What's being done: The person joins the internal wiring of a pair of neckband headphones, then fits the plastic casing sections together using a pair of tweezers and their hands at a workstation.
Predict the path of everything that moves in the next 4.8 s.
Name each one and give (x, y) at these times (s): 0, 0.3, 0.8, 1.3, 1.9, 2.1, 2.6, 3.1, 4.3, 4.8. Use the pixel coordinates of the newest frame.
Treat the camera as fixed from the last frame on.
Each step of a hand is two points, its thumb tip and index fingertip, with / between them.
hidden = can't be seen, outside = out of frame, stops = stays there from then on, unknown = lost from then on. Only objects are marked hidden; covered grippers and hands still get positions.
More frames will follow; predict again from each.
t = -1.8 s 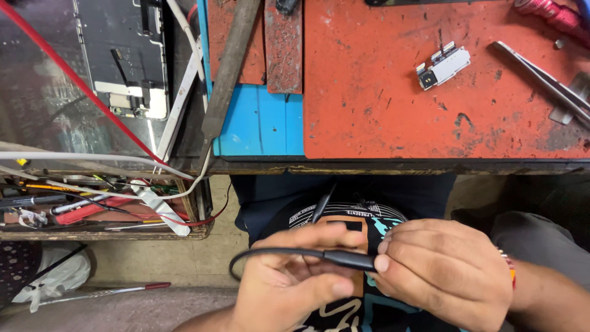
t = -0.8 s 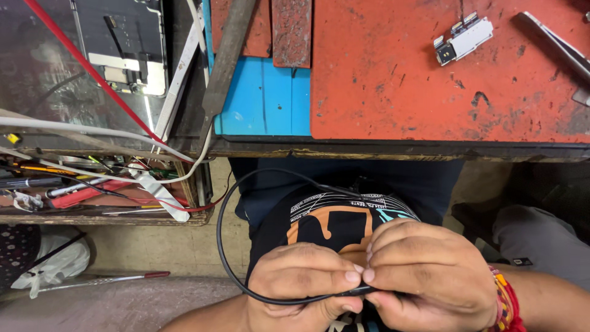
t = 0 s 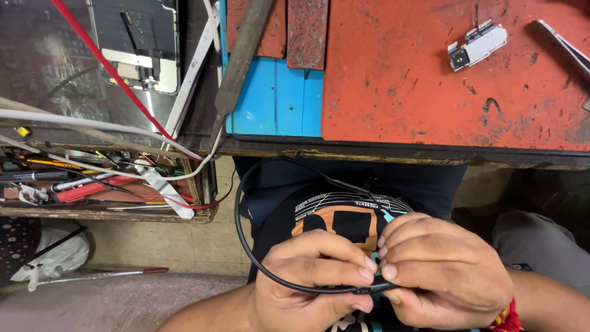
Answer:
black neckband headphones: (237, 212) (238, 210) (219, 205) (208, 218) (192, 229) (192, 231) (200, 214) (209, 205) (210, 168) (212, 166)
left hand: (368, 307)/(363, 278) (365, 312)/(361, 291) (365, 295)/(353, 270) (364, 323)/(340, 275) (353, 302)/(326, 277) (355, 311)/(332, 284) (367, 309)/(339, 281) (363, 268)/(338, 276) (306, 230)/(305, 255) (306, 221)/(309, 249)
right hand: (388, 288)/(388, 269) (378, 286)/(385, 279) (369, 286)/(377, 270) (362, 291)/(361, 275) (374, 296)/(371, 261) (385, 314)/(387, 288) (388, 304)/(385, 292) outside/(409, 268) outside outside

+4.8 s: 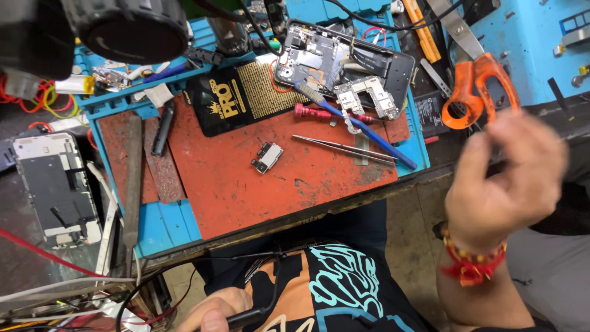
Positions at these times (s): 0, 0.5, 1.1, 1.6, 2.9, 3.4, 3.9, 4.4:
black neckband headphones: (131, 293) (124, 308) (125, 298) (121, 305) (155, 299) (158, 303) (146, 284) (117, 289)
left hand: (214, 305)/(231, 327) (201, 300)/outside (224, 314)/outside (217, 306)/(224, 329) outside/(267, 312) outside/(272, 327) (278, 329)/(263, 318) outside/(269, 329)
right hand: (479, 136)/(491, 129) (425, 133)/(414, 82) (416, 93)/(426, 60) (414, 132)/(425, 103) outside/(303, 319) outside/(307, 316) outside/(300, 320) outside/(322, 322)

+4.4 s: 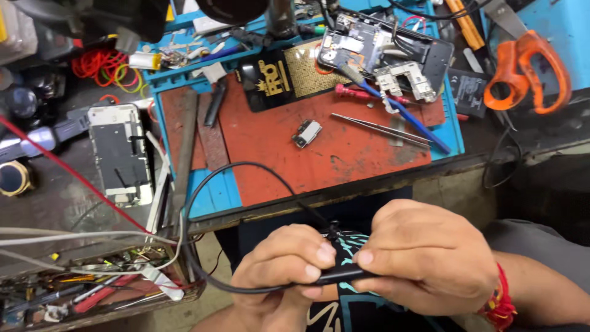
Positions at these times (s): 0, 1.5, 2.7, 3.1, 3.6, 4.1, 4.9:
black neckband headphones: (186, 217) (223, 175) (188, 221) (189, 205) (166, 226) (166, 226) (171, 215)
small black plastic casing piece: hidden hidden hidden hidden (312, 265) (317, 245) (331, 232)
left hand: (319, 288)/(311, 273) (309, 266)/(290, 252) (287, 265)/(283, 237) (299, 267)/(298, 243) (292, 290)/(285, 272) (296, 284)/(290, 260) (290, 269)/(288, 253)
right hand: (359, 287)/(368, 259) (359, 253)/(365, 232) (360, 238)/(349, 235) (332, 257)/(327, 241) (316, 274)/(314, 248) (311, 268)/(309, 250) (346, 235)/(330, 226)

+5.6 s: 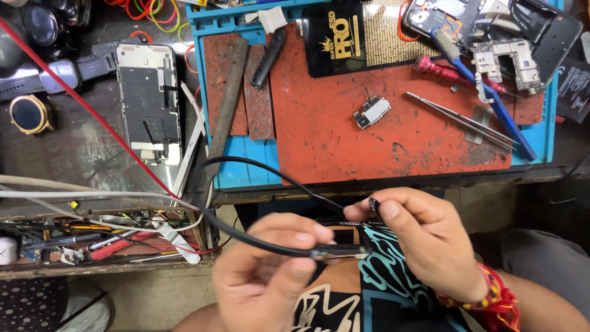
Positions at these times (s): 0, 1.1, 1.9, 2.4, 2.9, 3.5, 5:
black neckband headphones: (198, 180) (219, 20) (196, 76) stops
small black plastic casing piece: (375, 206) (379, 147) (374, 144) (377, 160) stops
silver metal tweezers: (461, 120) (461, 120) (523, 140) (471, 208) (456, 208) (446, 203) (432, 202)
left hand: (304, 260)/(305, 241) (286, 90)/(280, 74) (406, 185)/(395, 151) (358, 196)/(365, 153) (363, 184)/(363, 147) (350, 195)/(360, 151) (356, 192)/(363, 153)
right hand: (389, 209)/(368, 207) (394, 159)/(399, 144) (514, 158)/(521, 140) (420, 189)/(446, 191) (407, 185)/(430, 187) (403, 180)/(426, 183) (398, 192)/(422, 189)

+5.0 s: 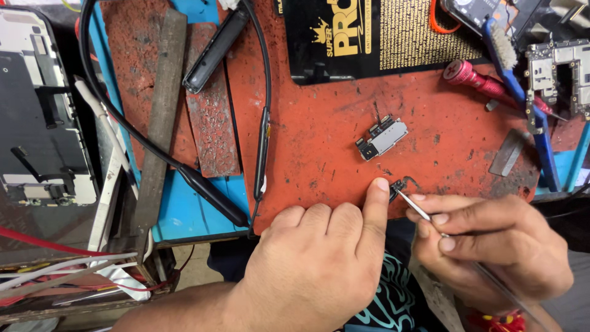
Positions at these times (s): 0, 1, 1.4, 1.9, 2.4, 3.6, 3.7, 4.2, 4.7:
silver metal tweezers: (466, 254) (472, 261) (479, 258) (474, 257) (487, 248) (483, 256) (483, 254) (484, 250) (438, 264)
left hand: (366, 239)/(378, 182) (357, 250)/(372, 180) (360, 250)/(373, 180) (362, 239)/(373, 179) (362, 239)/(373, 182) (360, 243)/(373, 179) (358, 239)/(373, 179) (358, 243)/(373, 180) (351, 246)/(369, 179)
right hand: (415, 225)/(451, 231) (418, 219)/(458, 234) (417, 213)/(458, 230) (417, 211)/(453, 228) (423, 210)/(458, 227) (412, 214)/(453, 233) (417, 214)/(457, 233) (416, 206)/(451, 226) (395, 207)/(427, 238)

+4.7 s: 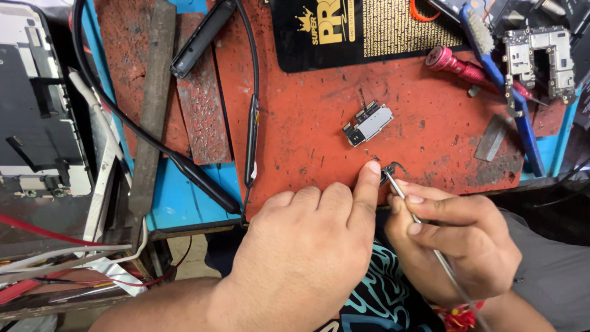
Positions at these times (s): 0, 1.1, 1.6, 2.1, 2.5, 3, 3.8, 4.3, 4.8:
small black plastic casing piece: (385, 173) (387, 176) (386, 177) (381, 179) (380, 188) (380, 187) (379, 186) (386, 204) (383, 203)
silver metal tweezers: (433, 249) (476, 237) (434, 248) (498, 227) (486, 218) (478, 221) (467, 251) stops
left hand: (349, 234)/(366, 168) (348, 233)/(368, 166) (347, 226)/(369, 165) (337, 220)/(364, 158) (360, 211)/(369, 156) (367, 237)/(362, 196) (365, 226)/(365, 188) (361, 229)/(376, 167) (361, 220)/(370, 178)
right hand: (391, 197)/(423, 225) (412, 199)/(445, 219) (390, 196)/(422, 222) (434, 211)/(468, 207) (421, 203)/(452, 206) (415, 208)/(452, 210) (417, 231)/(435, 222) (418, 234)/(439, 226) (404, 233)/(435, 229)

